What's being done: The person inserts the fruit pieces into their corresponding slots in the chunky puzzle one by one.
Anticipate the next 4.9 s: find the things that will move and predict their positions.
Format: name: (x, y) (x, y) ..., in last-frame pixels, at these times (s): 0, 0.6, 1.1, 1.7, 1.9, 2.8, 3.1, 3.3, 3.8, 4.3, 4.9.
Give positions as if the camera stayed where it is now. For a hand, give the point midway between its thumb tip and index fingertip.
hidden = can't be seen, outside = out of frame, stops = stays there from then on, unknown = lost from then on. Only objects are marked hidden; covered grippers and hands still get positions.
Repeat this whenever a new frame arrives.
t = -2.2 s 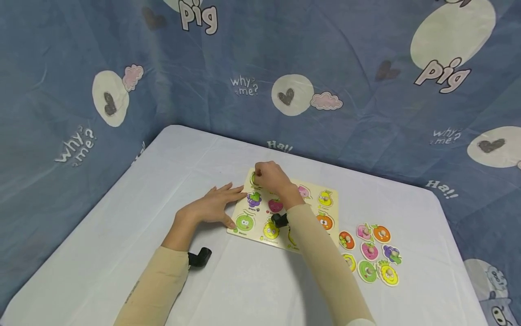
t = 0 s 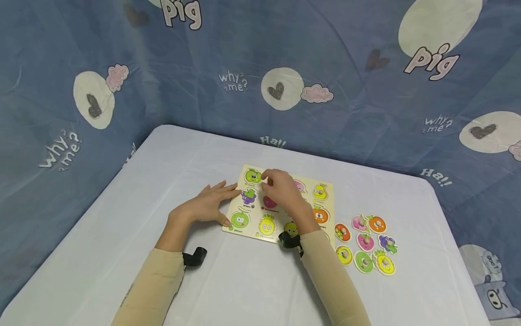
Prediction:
pink peach puzzle piece: (359, 223) (359, 223) (359, 223) (359, 223) (359, 223) (358, 222) (357, 221) (354, 218) (346, 212) (338, 205) (327, 201)
right hand: (254, 181) (278, 185) (305, 188) (331, 200) (339, 206) (349, 222) (347, 221) (343, 218) (335, 210) (329, 206) (319, 201)

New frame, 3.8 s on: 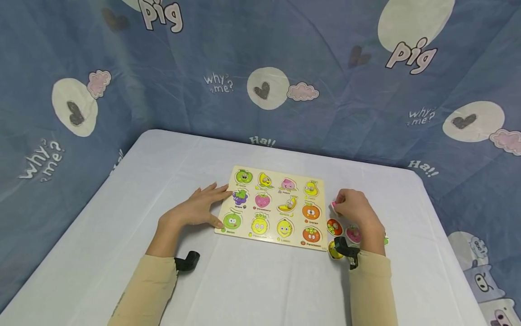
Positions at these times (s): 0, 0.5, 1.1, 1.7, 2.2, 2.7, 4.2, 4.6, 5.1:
pink peach puzzle piece: (336, 207) (329, 201) (318, 198) (304, 196) (295, 189) (288, 185) stops
right hand: (326, 207) (320, 203) (310, 198) (297, 191) (288, 187) (284, 185) (277, 184) (277, 185) (284, 185)

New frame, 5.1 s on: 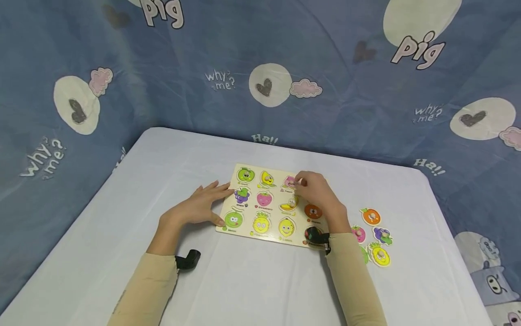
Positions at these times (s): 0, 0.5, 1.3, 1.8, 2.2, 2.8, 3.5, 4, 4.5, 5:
orange fruit puzzle piece: (371, 216) (371, 216) (371, 216) (371, 216) (371, 216) (372, 217) (364, 212) (354, 210) (345, 209) (338, 208)
right hand: (286, 184) (297, 184) (328, 190) (339, 199) (350, 208) (362, 216) (354, 212) (345, 210) (336, 209) (331, 208)

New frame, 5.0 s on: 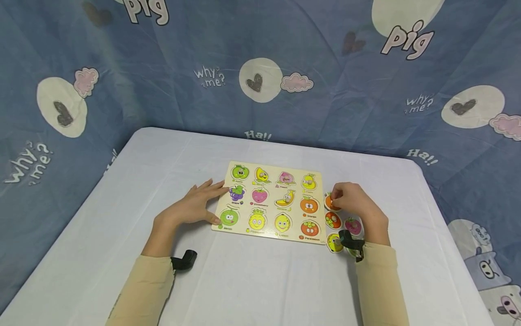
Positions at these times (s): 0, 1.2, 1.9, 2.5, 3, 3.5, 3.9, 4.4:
orange fruit puzzle piece: (332, 202) (319, 204) (310, 204) stops
right hand: (325, 203) (312, 204) (302, 205) (300, 205) (307, 204) (313, 209) (318, 215) (324, 218)

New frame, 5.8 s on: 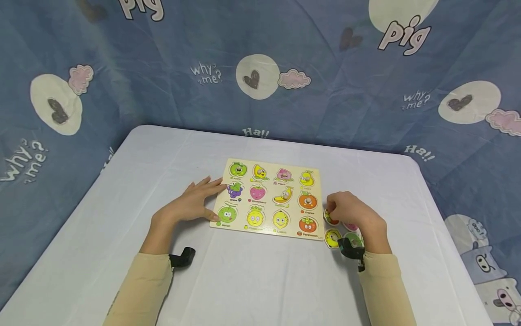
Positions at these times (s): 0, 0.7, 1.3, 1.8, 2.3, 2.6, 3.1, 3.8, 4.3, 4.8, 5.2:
red-orange persimmon puzzle piece: (331, 217) (325, 220) (316, 223) (310, 224) stops
right hand: (323, 215) (318, 218) (310, 221) (303, 223) (300, 224) (300, 224) (314, 226) (328, 236) (328, 237) (329, 235) (325, 232)

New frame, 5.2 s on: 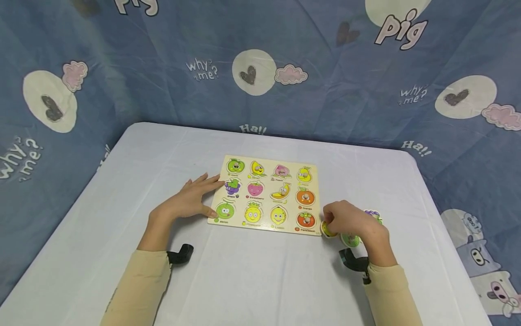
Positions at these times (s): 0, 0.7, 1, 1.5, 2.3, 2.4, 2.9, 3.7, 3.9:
yellow lemon puzzle piece: (329, 229) (313, 222) (306, 219) (298, 217) (278, 217) stops
right hand: (322, 228) (304, 220) (297, 218) (288, 214) (271, 213) (270, 213) (267, 212) (278, 208) (287, 205)

